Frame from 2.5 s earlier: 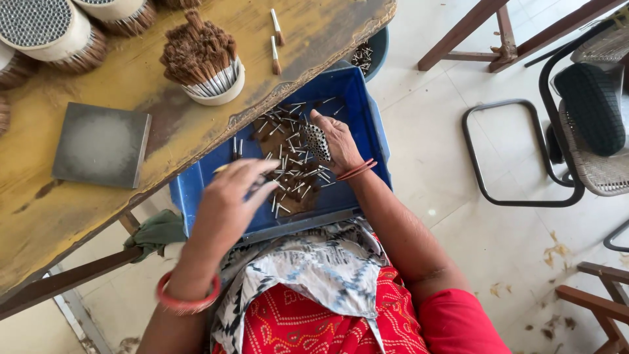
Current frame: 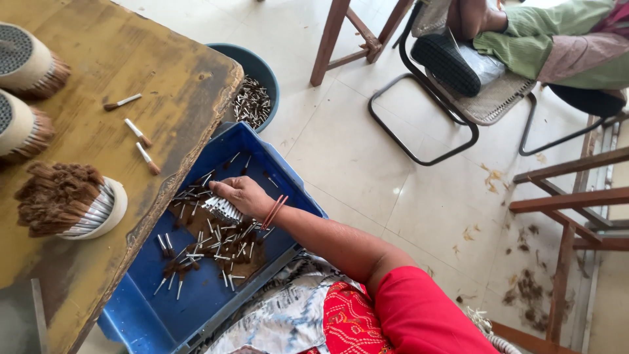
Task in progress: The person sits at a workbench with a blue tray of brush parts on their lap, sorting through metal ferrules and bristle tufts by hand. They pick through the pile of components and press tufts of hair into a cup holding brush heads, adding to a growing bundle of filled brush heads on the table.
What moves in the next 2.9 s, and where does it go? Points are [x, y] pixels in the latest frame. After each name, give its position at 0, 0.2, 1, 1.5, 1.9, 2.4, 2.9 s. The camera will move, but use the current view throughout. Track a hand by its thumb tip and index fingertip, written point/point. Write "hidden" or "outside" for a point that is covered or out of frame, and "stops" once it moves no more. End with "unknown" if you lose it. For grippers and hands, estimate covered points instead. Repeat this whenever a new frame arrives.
bundle of brush heads with metal ferrules: [223, 206] [227, 226] [219, 244] [238, 246] [244, 242] [242, 245] [230, 234]
blue plastic tray: [204, 246] [204, 246] [204, 246] [204, 246] [204, 246] [202, 231] [212, 239]
right hand: [216, 185]/[217, 196] [208, 210]/[217, 209] [221, 221]/[214, 209] [440, 186]/[433, 189] [315, 132]/[290, 128] [274, 182]/[252, 149] [287, 171]/[313, 129]

